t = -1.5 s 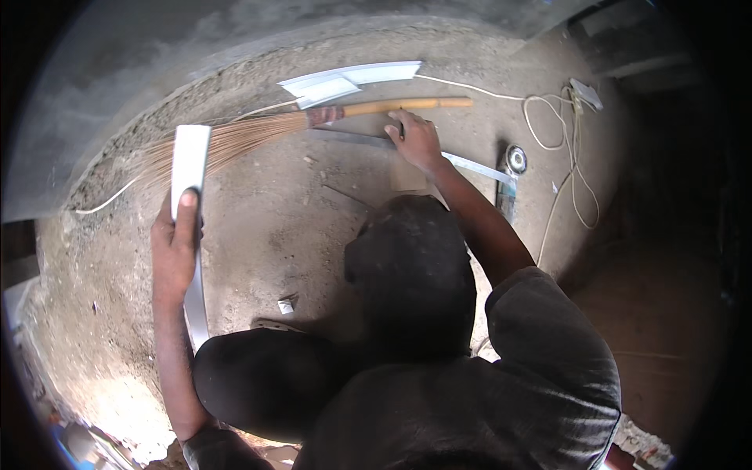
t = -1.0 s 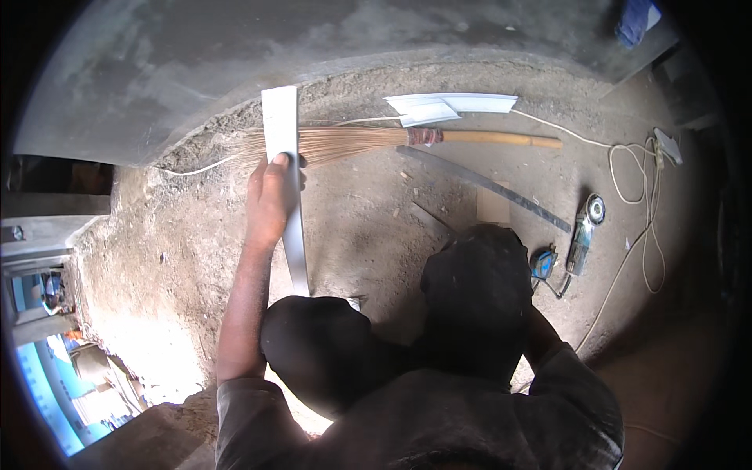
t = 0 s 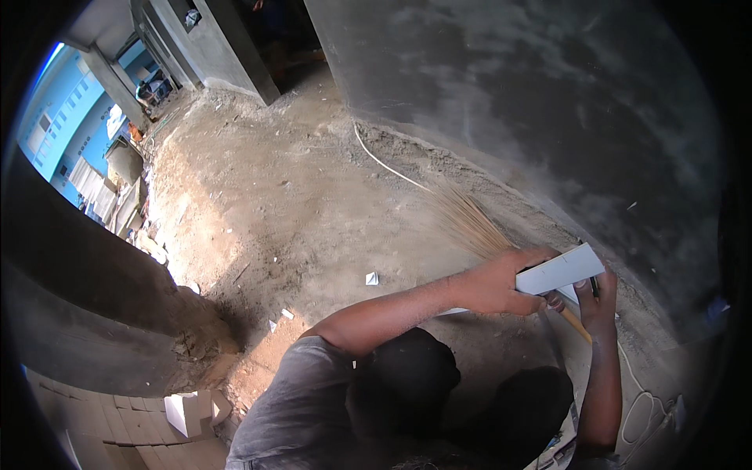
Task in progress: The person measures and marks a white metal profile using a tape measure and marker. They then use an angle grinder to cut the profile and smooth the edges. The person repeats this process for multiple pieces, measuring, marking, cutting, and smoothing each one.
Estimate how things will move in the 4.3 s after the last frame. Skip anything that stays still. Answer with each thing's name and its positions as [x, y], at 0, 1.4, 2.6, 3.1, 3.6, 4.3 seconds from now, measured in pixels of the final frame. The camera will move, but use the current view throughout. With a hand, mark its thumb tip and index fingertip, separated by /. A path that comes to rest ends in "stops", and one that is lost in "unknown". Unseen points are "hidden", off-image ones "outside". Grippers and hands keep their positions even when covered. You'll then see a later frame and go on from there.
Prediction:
long white metal profile: [541, 278] [524, 250] [529, 252] [528, 255] [533, 255] [525, 297]
metal try square: hidden [560, 210] [577, 225] [565, 208] [586, 242] [551, 352]
green marker: [595, 286] [599, 254] [623, 294] [598, 249] [637, 294] [576, 379]
left hand: [539, 308]/[559, 270] [562, 221]/[549, 204] [575, 218]/[547, 176] [575, 220]/[547, 183] [575, 222]/[545, 183] [562, 287]/[548, 291]
right hand: [579, 269]/[582, 253] [582, 234]/[583, 227] [614, 251]/[608, 226] [582, 233]/[587, 225] [618, 257]/[619, 243] [569, 369]/[567, 370]

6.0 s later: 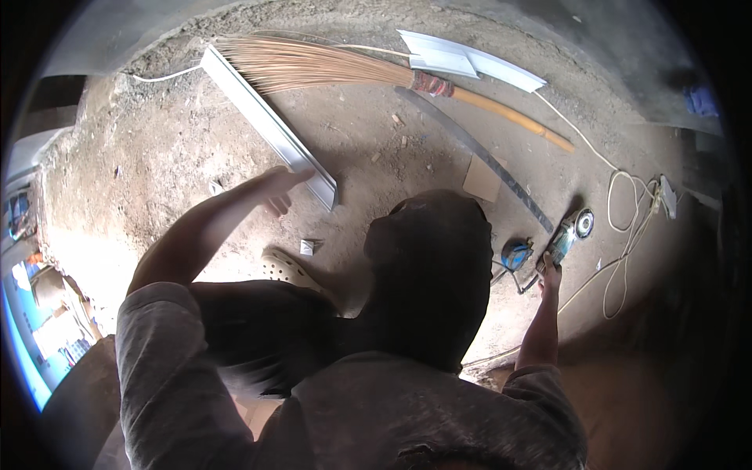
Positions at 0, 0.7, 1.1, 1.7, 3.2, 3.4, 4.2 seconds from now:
long white metal profile: [273, 127] [259, 129] [249, 147] stops
teal angle grinder: [564, 240] [515, 127] [363, 95] [333, 126] [324, 182] [320, 183] [317, 185]
left hand: [311, 169]/[289, 190] [291, 165]/[277, 176] [363, 146]/[388, 145] [357, 169]/[360, 173] [314, 218]/[310, 220] stops
right hand: [545, 252]/[548, 261] [513, 155]/[506, 122] [372, 94]/[371, 85] [331, 117]/[335, 126] [335, 191]/[336, 170] [332, 193]/[334, 169] [328, 198]/[332, 171]

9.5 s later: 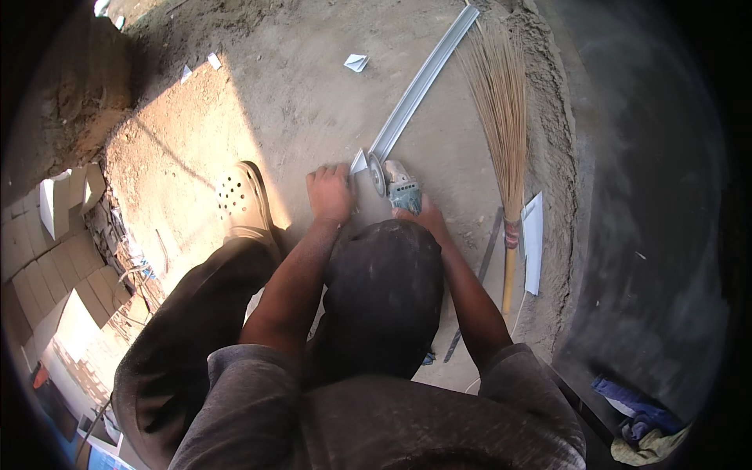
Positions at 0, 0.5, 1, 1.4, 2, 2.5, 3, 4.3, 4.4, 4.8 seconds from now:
long white metal profile: [421, 82] [409, 72] [392, 127] [464, 206] [489, 236] [487, 235] [498, 234] [512, 240] [510, 236] [500, 232]
teal angle grinder: [402, 192] [486, 257] [479, 357] [471, 364] [476, 370] [497, 378] [502, 382] [548, 371] stops
small white profile offcut: [358, 162] [288, 122] stops
left hand: [346, 178]/[344, 174] [360, 111]/[387, 99] [419, 173]/[430, 164] [517, 231]/[515, 210] [547, 237]/[530, 235] [566, 228]/[538, 232] [584, 232]/[555, 236] [554, 266]/[540, 249] stops
right hand: [392, 212]/[412, 201] [471, 259]/[468, 253] [477, 354]/[465, 338] [467, 362]/[462, 343] [464, 363]/[454, 354] [474, 364]/[472, 344] [481, 372]/[482, 347] [534, 338]/[520, 315] stops

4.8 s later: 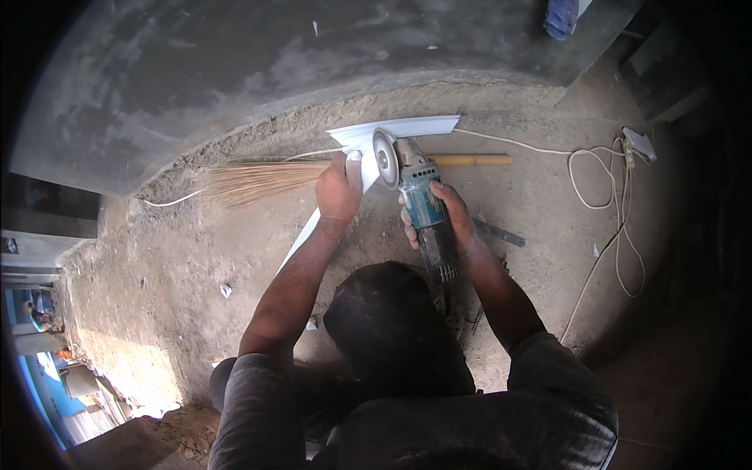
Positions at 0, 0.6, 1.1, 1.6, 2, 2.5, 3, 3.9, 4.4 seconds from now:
long white metal profile: [316, 221] [314, 225] [317, 226] [316, 227] [338, 188] [308, 219] [240, 210] [207, 231] [217, 249]
teal angle grinder: [424, 204] [422, 207] [421, 205] [419, 208] [448, 208] [522, 223] [538, 228] stops
left hand: [355, 155]/[349, 161] [356, 158]/[350, 165] [362, 159]/[352, 170] [363, 161]/[355, 172] [342, 148]/[349, 167] [329, 153]/[330, 149] [212, 104]/[223, 112] [92, 229]/[109, 210] [103, 252]/[112, 238]
right hand: [438, 179]/[403, 201] [436, 182]/[402, 203] [435, 181]/[402, 201] [433, 187]/[400, 204] [473, 194]/[430, 201] [540, 217]/[513, 207] [530, 243]/[538, 242] [402, 264]/[398, 249] [422, 268]/[433, 244]

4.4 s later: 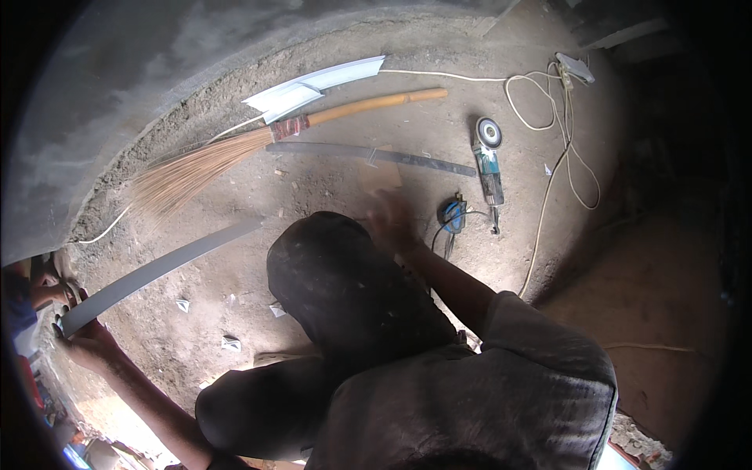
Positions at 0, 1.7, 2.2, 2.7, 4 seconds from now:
long white metal profile: [159, 267] [127, 104] hidden hidden hidden
blue tape measure: [452, 214] hidden hidden hidden outside

